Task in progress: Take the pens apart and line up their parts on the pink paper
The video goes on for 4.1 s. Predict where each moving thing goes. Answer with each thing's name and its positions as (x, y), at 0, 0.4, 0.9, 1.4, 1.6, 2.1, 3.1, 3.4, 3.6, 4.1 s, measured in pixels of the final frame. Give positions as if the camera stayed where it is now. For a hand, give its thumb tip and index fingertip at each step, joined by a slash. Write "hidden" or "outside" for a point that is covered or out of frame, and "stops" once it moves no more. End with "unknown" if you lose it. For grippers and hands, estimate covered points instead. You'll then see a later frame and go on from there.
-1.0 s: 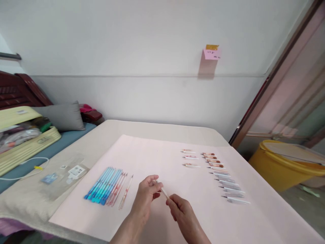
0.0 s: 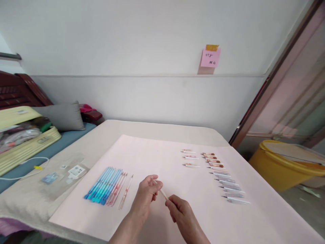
peach patterned pen: (166, 197) (166, 196) (166, 196) (166, 196) (167, 195) (167, 196) (171, 194) (173, 195) (174, 194) (171, 197)
left hand: (161, 183)/(158, 176) (160, 184)/(157, 176) (159, 184)/(158, 176) (159, 183)/(158, 177) (162, 187)/(161, 182) (154, 177)/(152, 182) (155, 184)/(155, 185) (154, 183)/(154, 184) (153, 182)/(153, 183) (170, 198)/(168, 194)
right hand: (168, 199)/(172, 211) (168, 200)/(172, 212) (168, 199)/(170, 211) (169, 199)/(164, 197) (170, 197)/(165, 194) (171, 199)/(165, 195) (181, 203)/(171, 194) (182, 202)/(172, 193) (181, 199)/(173, 191) (173, 195)/(168, 194)

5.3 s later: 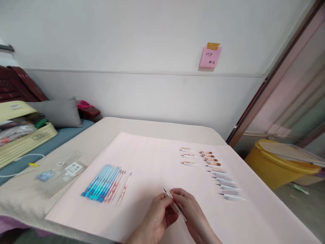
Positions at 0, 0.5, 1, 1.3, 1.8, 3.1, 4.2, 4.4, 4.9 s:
peach patterned pen: (175, 204) (175, 204) (174, 203) (170, 198) (166, 191) (191, 167) stops
peach patterned pen: (124, 190) (124, 190) (124, 190) (124, 190) (124, 190) (124, 190) (124, 190) (126, 189) (134, 188)
white pen refill: (176, 205) (175, 206) (174, 204) (169, 197) (162, 189) (190, 170) stops
left hand: (174, 198)/(171, 199) (175, 199)/(172, 202) (175, 198)/(173, 200) (171, 193)/(170, 193) (163, 186)/(164, 188) (156, 177)/(155, 178) (156, 182)/(156, 181) (147, 174)/(147, 175) (132, 177)/(133, 178)
right hand: (174, 195)/(171, 195) (173, 197)/(175, 199) (172, 193)/(171, 192) (174, 191)/(170, 188) (170, 191)/(168, 187) (194, 168)/(194, 166) (170, 193)/(168, 195) (174, 193)/(172, 195) (176, 195)/(173, 198)

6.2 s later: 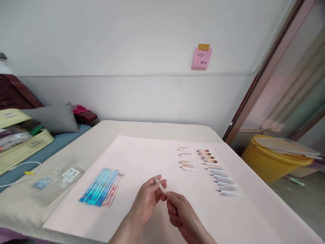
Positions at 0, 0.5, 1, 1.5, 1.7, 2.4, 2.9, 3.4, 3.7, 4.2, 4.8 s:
left hand: (159, 182)/(161, 178) (159, 183)/(160, 179) (160, 185)/(158, 181) (160, 187)/(157, 179) (159, 185)/(157, 180) (160, 187)/(158, 180) (159, 184)/(157, 181) (159, 185)/(156, 180) (159, 184)/(157, 180) (152, 180)/(151, 177) (144, 176)/(141, 176)
right hand: (168, 191)/(165, 199) (166, 193)/(166, 204) (167, 194)/(165, 202) (166, 194)/(164, 203) (166, 195)/(164, 203) (167, 195)/(165, 203) (167, 195)/(165, 203) (167, 195)/(165, 203) (168, 195)/(166, 203) (167, 193)/(162, 190) (172, 192)/(167, 190)

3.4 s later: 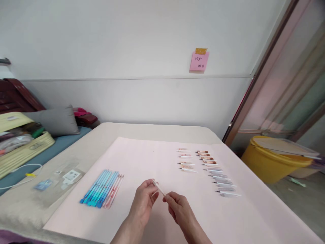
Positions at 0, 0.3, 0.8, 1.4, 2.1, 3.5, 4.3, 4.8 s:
peach patterned pen: (165, 196) (166, 196) (165, 194) (169, 194) (166, 193) (171, 203) (168, 193) (189, 177)
white pen refill: hidden hidden hidden (161, 188) (161, 188) (170, 203) (165, 191) (188, 178)
left hand: (158, 186)/(155, 181) (158, 185)/(156, 181) (152, 180)/(150, 178) (143, 177)/(140, 177) (162, 187)/(160, 187) (171, 197)/(169, 201) (166, 189)/(165, 191) (160, 185)/(159, 184)
right hand: (166, 195)/(164, 203) (167, 195)/(165, 203) (166, 193)/(161, 191) (171, 192)/(166, 191) (169, 193)/(163, 189) (172, 195)/(172, 198) (169, 193)/(166, 187) (192, 178)/(188, 176)

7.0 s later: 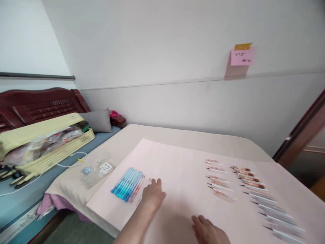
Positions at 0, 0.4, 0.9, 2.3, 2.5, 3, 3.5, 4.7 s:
pink patterned pen: (145, 190) (155, 196) (191, 209) (191, 209) (191, 210) (191, 210) (191, 210) (192, 208)
left hand: (164, 194)/(162, 186) (163, 192)/(164, 183) (187, 194)/(188, 188) (183, 190)/(182, 187) (183, 191)/(181, 185) (183, 193)/(180, 185) (183, 192)/(180, 184) (184, 193)/(183, 185)

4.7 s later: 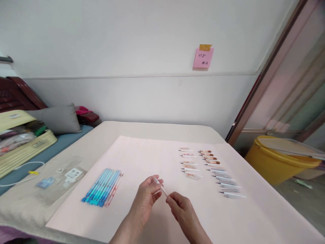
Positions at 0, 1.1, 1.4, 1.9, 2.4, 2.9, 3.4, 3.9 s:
pink patterned pen: (167, 195) (166, 196) (170, 196) (168, 195) (167, 196) (180, 198) (173, 202) (170, 196)
white pen refill: hidden (161, 190) (164, 190) (164, 188) (160, 188) (155, 184) (172, 200) (166, 193)
left hand: (159, 183)/(159, 176) (149, 174)/(149, 178) (145, 173)/(144, 176) (163, 186)/(162, 189) (164, 189)/(161, 193) (155, 182)/(152, 184) (172, 196)/(171, 198) (167, 189)/(167, 195)
right hand: (168, 196)/(168, 204) (169, 197)/(163, 193) (171, 195)/(166, 192) (170, 195)/(166, 188) (168, 196)/(162, 192) (173, 191)/(175, 202) (172, 192)/(174, 199) (169, 194)/(166, 189)

